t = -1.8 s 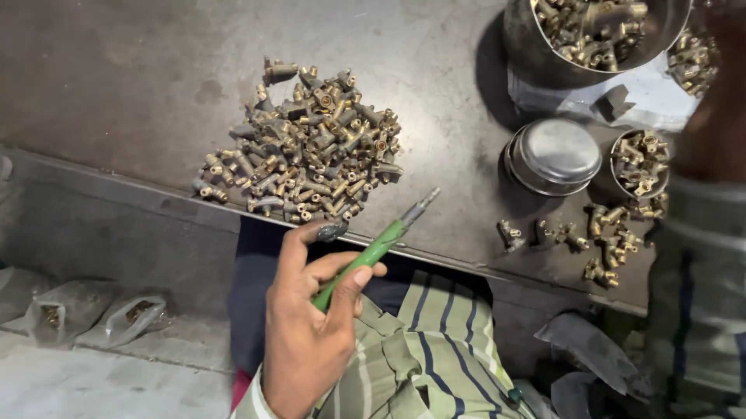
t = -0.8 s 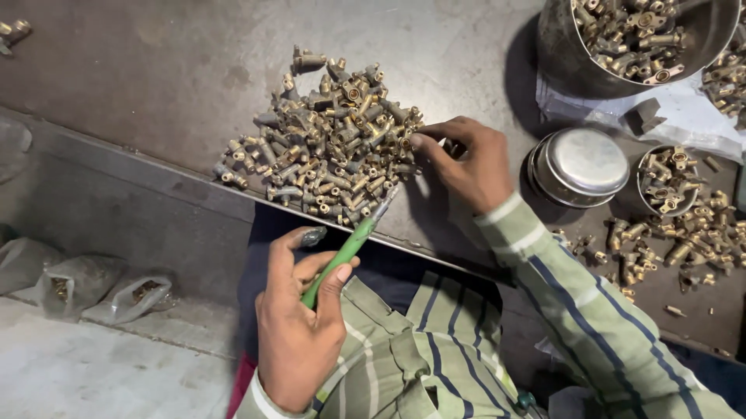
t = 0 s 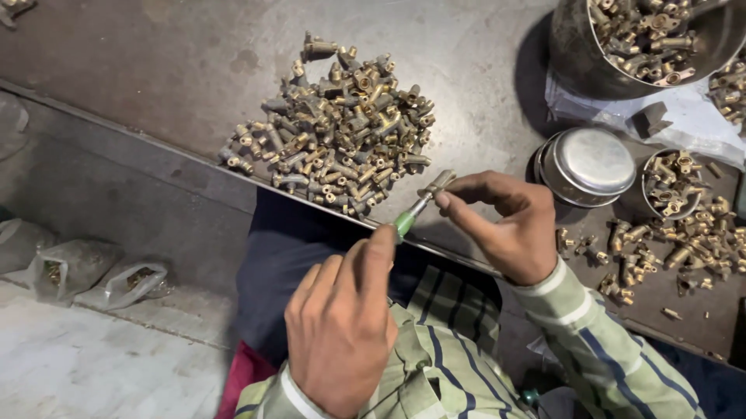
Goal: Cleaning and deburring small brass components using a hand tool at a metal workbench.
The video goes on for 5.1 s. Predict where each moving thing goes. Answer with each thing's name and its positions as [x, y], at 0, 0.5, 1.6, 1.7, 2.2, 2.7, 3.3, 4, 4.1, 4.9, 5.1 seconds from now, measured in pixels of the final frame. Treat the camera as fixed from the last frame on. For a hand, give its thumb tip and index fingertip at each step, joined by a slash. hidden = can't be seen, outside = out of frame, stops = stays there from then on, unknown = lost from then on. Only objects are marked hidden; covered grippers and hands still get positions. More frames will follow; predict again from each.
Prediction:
green-handled deburring tool: [402, 226] [371, 279] [506, 281] [506, 293] [521, 302] [518, 306] [390, 239] [416, 234] [405, 248] [422, 262] [422, 253]
small brass fitting: [437, 185] [429, 232] hidden hidden hidden hidden [474, 211] [473, 194] [481, 200] [488, 212] [486, 203]
left hand: [375, 280]/[383, 224] [356, 298]/[337, 268] [399, 284]/[386, 217] [394, 282]/[397, 221] [398, 280]/[432, 220] [396, 276]/[438, 219] [364, 263]/[349, 235] [377, 263]/[389, 235] [375, 262]/[372, 228] [391, 273]/[378, 237] [402, 269]/[377, 223]
right hand: [446, 199]/[446, 190] [443, 231]/[445, 218] [482, 246]/[464, 220] [481, 257]/[461, 231] [489, 260]/[461, 234] [485, 254]/[452, 231] [493, 197]/[461, 181] [497, 200]/[479, 180] [497, 205]/[483, 179] [501, 212]/[488, 195] [506, 205]/[492, 185]

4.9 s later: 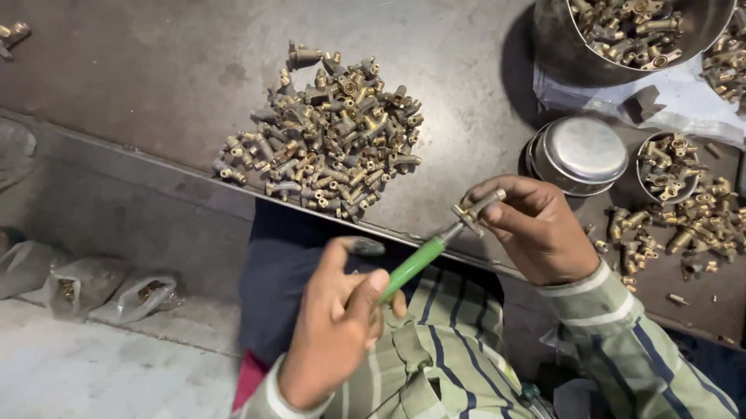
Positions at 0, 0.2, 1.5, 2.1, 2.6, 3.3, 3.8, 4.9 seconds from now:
green-handled deburring tool: [414, 264] [409, 256] [395, 255] [397, 255] [386, 263] [395, 255] [380, 261] [312, 258]
small brass fitting: [478, 209] [475, 201] [458, 211] [468, 207] [464, 217] [458, 214] [455, 215] hidden
left hand: [383, 277]/[369, 242] [391, 273]/[363, 228] [368, 272]/[363, 247] [376, 273]/[363, 239] [358, 281]/[345, 255] [373, 276]/[356, 253] [350, 278]/[334, 260] [298, 275]/[269, 254]
right hand: [490, 209]/[477, 193] [495, 202]/[480, 182] [475, 203]/[460, 194] [485, 212]/[471, 188] [477, 216]/[461, 211] [490, 202]/[461, 200] [474, 217]/[459, 207] [366, 194]/[368, 177]

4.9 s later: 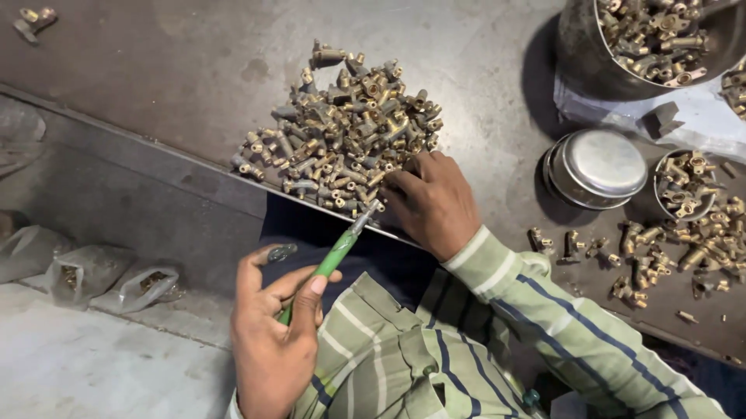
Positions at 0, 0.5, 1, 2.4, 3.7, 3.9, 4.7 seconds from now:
green-handled deburring tool: [332, 258] [406, 251] [418, 258] [405, 252] [422, 279] [476, 271] [530, 311]
small brass fitting: hidden [479, 200] [465, 228] hidden hidden hidden hidden
left hand: [318, 274]/[289, 253] [388, 269]/[365, 228] [393, 291]/[392, 254] [379, 285]/[381, 243] [412, 287]/[407, 239] [422, 294]/[399, 226] [426, 283]/[436, 221]
right hand: [387, 197]/[389, 181] [484, 211]/[481, 181] [471, 228]/[465, 212] [468, 191]/[470, 203] [446, 263]/[421, 243] [475, 249]/[450, 230] [498, 267]/[464, 239]

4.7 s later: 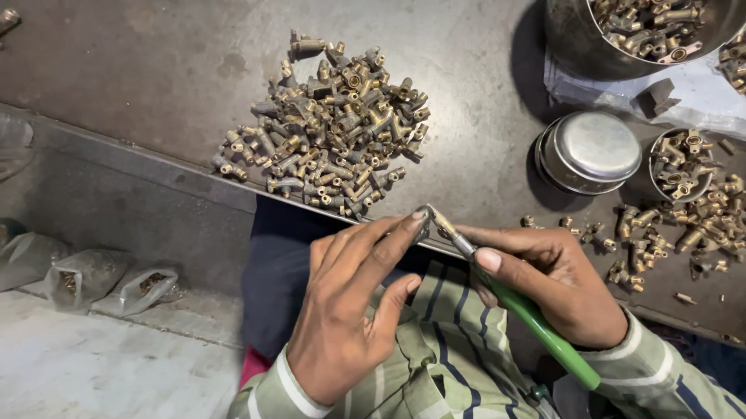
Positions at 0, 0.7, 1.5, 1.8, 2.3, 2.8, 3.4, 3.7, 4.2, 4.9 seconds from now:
green-handled deburring tool: [519, 303] [508, 304] [395, 238] [390, 253] [390, 246] [404, 247] [401, 250] [408, 245] [411, 255] [388, 260]
small brass fitting: hidden hidden [479, 172] [472, 199] [465, 190] [468, 191] [477, 181] [475, 199] [526, 155] [462, 213]
left hand: [410, 280]/[416, 217] [380, 272]/[401, 210] [364, 270]/[343, 238] [362, 271]/[350, 232] [366, 270]/[354, 237] [387, 262]/[373, 231] [384, 268]/[367, 234] [381, 271]/[369, 245] [374, 267]/[375, 230] [370, 272]/[348, 235]
right hand: [485, 260]/[451, 231] [474, 251]/[435, 229] [511, 154]/[485, 145] [488, 201]/[457, 163] [494, 185]/[472, 163] [489, 188]/[471, 181] [500, 176]/[481, 164] [504, 180]/[470, 179] [553, 153]/[531, 149] [481, 209]/[467, 197]

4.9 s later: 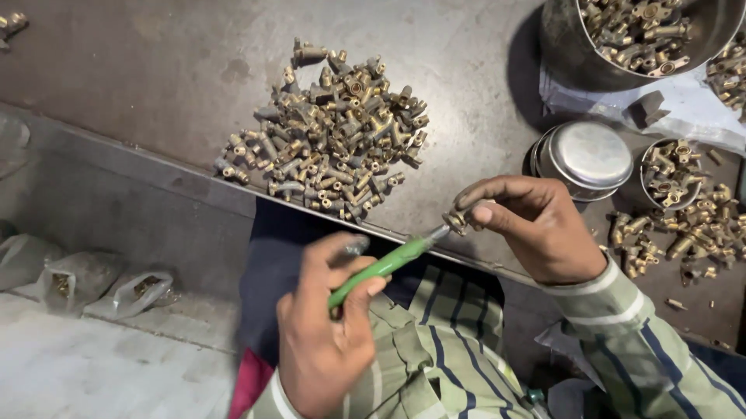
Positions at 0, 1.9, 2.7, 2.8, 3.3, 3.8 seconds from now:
green-handled deburring tool: [389, 263] [315, 236] [314, 234] [332, 233] [302, 232] [298, 246]
left hand: [372, 275]/[350, 238] [301, 254]/[268, 228] [297, 261]/[264, 233] [312, 258]/[280, 229] [288, 254]/[252, 227] [282, 272]/[246, 250]

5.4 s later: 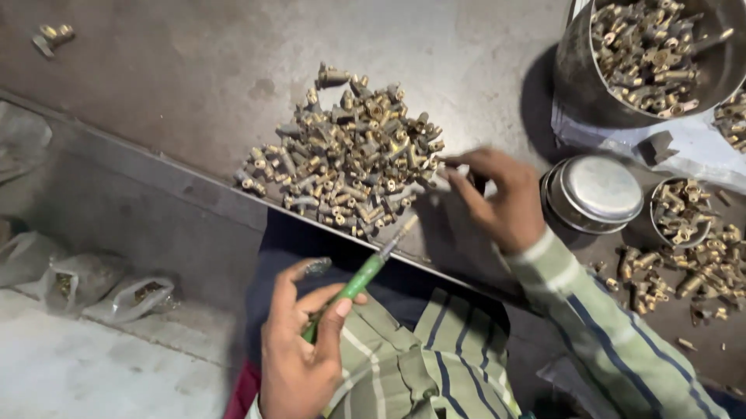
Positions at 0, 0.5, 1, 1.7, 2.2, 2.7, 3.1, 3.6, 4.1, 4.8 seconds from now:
green-handled deburring tool: [362, 276] [353, 269] [418, 269] [393, 285] [464, 280] [527, 334] [538, 353] [534, 348] [527, 337] [458, 256]
small brass fitting: [441, 175] [424, 180] [458, 236] [433, 237] [468, 261] [506, 287] [541, 311] [541, 310] [540, 304] [516, 241]
left hand: [342, 299]/[321, 265] [337, 293]/[312, 261] [389, 305]/[393, 261] [380, 298]/[359, 259] [425, 300]/[403, 238] [377, 304]/[427, 243] [383, 275]/[449, 246] [380, 282]/[439, 246] [418, 307]/[451, 247] [447, 313]/[398, 229]
right hand: [451, 179]/[447, 161] [438, 178]/[439, 168] [462, 233]/[452, 235] [449, 228]/[434, 215] [477, 265]/[457, 260] [502, 299]/[478, 276] [501, 314]/[481, 284] [499, 310]/[477, 281] [495, 298]/[472, 270] [469, 230]/[453, 229]

